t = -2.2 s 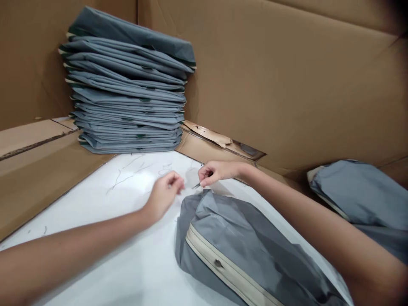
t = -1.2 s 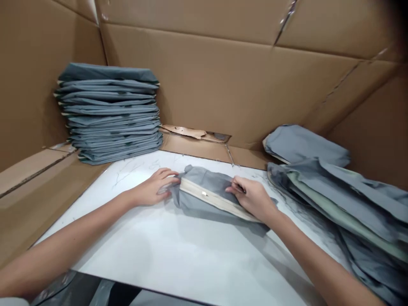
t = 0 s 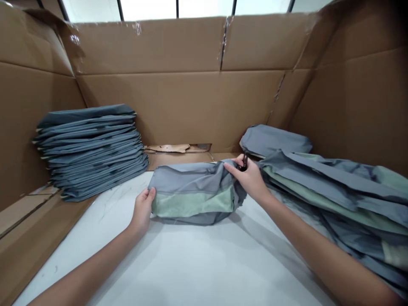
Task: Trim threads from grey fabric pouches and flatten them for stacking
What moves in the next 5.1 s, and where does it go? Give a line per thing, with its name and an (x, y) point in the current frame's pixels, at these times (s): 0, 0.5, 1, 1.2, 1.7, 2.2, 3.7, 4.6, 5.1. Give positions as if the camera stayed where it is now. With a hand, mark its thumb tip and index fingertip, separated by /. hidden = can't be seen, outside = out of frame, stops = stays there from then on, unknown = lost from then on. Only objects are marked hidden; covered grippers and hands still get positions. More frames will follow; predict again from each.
grey zippered fabric pouch: (194, 194) (197, 198) (198, 192) (199, 188) (200, 187) (200, 186) (195, 187) stops
black thread snips: (244, 162) (239, 169) (228, 181) (220, 192) (221, 190) (207, 200) (207, 204) (209, 200) (213, 196)
left hand: (156, 188)/(157, 195) (163, 190)/(160, 195) (182, 214)/(194, 208) (193, 210)/(197, 207) (192, 198)/(191, 202) (189, 195)/(187, 197) (184, 195)/(186, 198) (168, 182)/(171, 183) (149, 176)/(147, 176)
right hand: (226, 164)/(243, 168) (227, 167)/(236, 174) (221, 183)/(222, 180) (215, 191)/(214, 189) (215, 191)/(218, 193) (204, 205)/(210, 197) (202, 206)/(208, 202) (205, 200)/(211, 199) (209, 197)/(216, 195)

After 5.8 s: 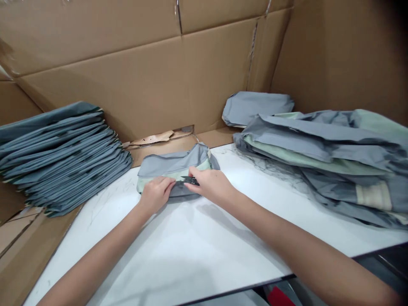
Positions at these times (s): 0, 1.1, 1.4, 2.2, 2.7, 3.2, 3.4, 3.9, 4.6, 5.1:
grey zippered fabric pouch: (177, 170) (180, 189) (179, 187) (186, 176) (183, 173) (178, 174) (180, 176) (182, 179) (181, 178) (180, 176)
black thread snips: (190, 180) (184, 185) (190, 180) (204, 173) (199, 166) (193, 166) (193, 166) (200, 176) (186, 187) (189, 185)
left hand: (172, 184)/(175, 183) (177, 185)/(174, 191) (176, 184)/(174, 191) (133, 182)/(135, 186) (171, 191)/(176, 185) (194, 195)/(197, 195) (188, 192)/(191, 193) (175, 182)/(179, 185) (174, 181)/(178, 185) (160, 168)/(163, 173)
right hand: (188, 183)/(194, 176) (186, 188)/(195, 182) (189, 185)/(194, 178) (199, 175)/(203, 174) (190, 168)/(197, 170) (184, 169)/(193, 173) (184, 168)/(194, 173) (193, 181)/(199, 172) (180, 191)/(190, 182) (183, 190)/(192, 181)

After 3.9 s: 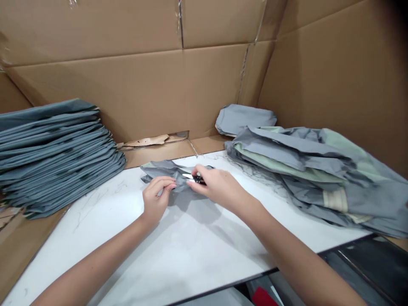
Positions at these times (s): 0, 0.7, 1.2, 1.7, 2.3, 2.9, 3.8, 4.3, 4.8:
grey zippered fabric pouch: (178, 180) (177, 180) (177, 178) (180, 181) (183, 175) (167, 169) (166, 189) (172, 189) (172, 189)
black thread snips: (196, 178) (182, 188) (185, 186) (214, 186) (213, 158) (207, 137) (206, 152) (210, 158) (214, 164)
left hand: (172, 183)/(175, 186) (171, 182)/(174, 186) (158, 169)/(160, 174) (103, 176)/(93, 167) (141, 174)/(142, 177) (113, 159)/(115, 160) (127, 164)/(124, 169) (130, 173)/(131, 175) (128, 170)/(127, 171)
right hand: (189, 183)/(194, 175) (176, 192)/(185, 184) (179, 191)/(187, 183) (203, 189)/(206, 177) (204, 159)/(207, 162) (197, 137)/(208, 148) (201, 153)/(202, 158) unknown

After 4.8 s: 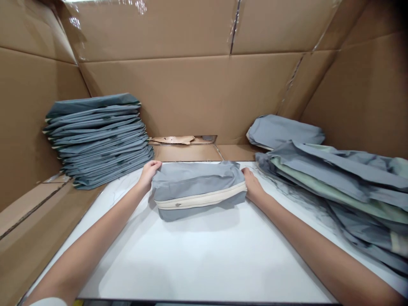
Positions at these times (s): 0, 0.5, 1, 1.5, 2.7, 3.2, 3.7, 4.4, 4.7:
grey zippered fabric pouch: (199, 190) (203, 189) (202, 191) (195, 188) (190, 179) (186, 174) (184, 175) (188, 184) (188, 184)
left hand: (163, 163)/(160, 163) (189, 210)/(187, 188) (186, 198)/(179, 199) (190, 182)/(190, 177) (163, 157)/(151, 160) (167, 163)/(168, 162) (165, 171)/(166, 167) (157, 219)/(177, 206) (165, 203)/(167, 207)
right hand: (238, 180)/(238, 176) (257, 175)/(239, 169) unknown

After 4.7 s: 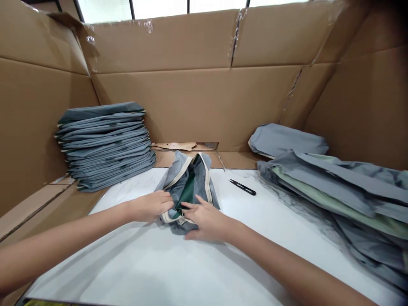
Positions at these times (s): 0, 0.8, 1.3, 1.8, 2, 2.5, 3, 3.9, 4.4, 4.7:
grey zippered fabric pouch: (187, 190) (188, 139) (188, 154) (192, 151) (195, 149) (179, 162) (181, 162) (174, 168) (175, 169) (181, 172)
left hand: (164, 209)/(165, 213) (171, 146)/(173, 141) (176, 158)/(176, 159) (182, 159)/(185, 157) (183, 158)/(186, 154) (167, 149)/(171, 146) (162, 148)/(167, 145) (167, 149)/(166, 151) (170, 152)/(172, 155) (172, 153)/(178, 153)
right hand: (186, 240)/(184, 225) (208, 133)/(205, 128) (204, 157)/(203, 143) (213, 139)/(211, 123) (214, 136)/(212, 119) (196, 156)/(193, 150) (204, 148)/(197, 137) (183, 150)/(179, 147) (187, 153)/(181, 143) (187, 149)/(190, 148)

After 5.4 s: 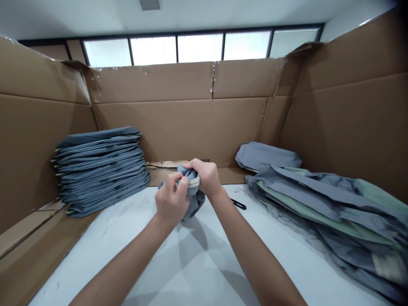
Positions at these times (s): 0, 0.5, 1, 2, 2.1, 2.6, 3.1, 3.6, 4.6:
grey zippered fabric pouch: (190, 190) (175, 189) (175, 185) (177, 162) (179, 172) (188, 180) (181, 186) (189, 181) (192, 184)
left hand: (177, 189)/(187, 181) (159, 171)/(162, 169) (146, 162)/(147, 153) (164, 180)/(169, 176) (168, 184)/(173, 181) (175, 195)/(187, 182) (193, 197)/(205, 193) (188, 192)/(198, 190) (179, 184)/(174, 171)
right hand: (186, 170)/(185, 169) (187, 172)/(183, 156) (182, 168)/(183, 152) (197, 160)/(191, 136) (196, 159)/(185, 142) (194, 163)/(188, 156) (185, 169)/(176, 156) (197, 161)/(191, 157) (217, 164)/(211, 142)

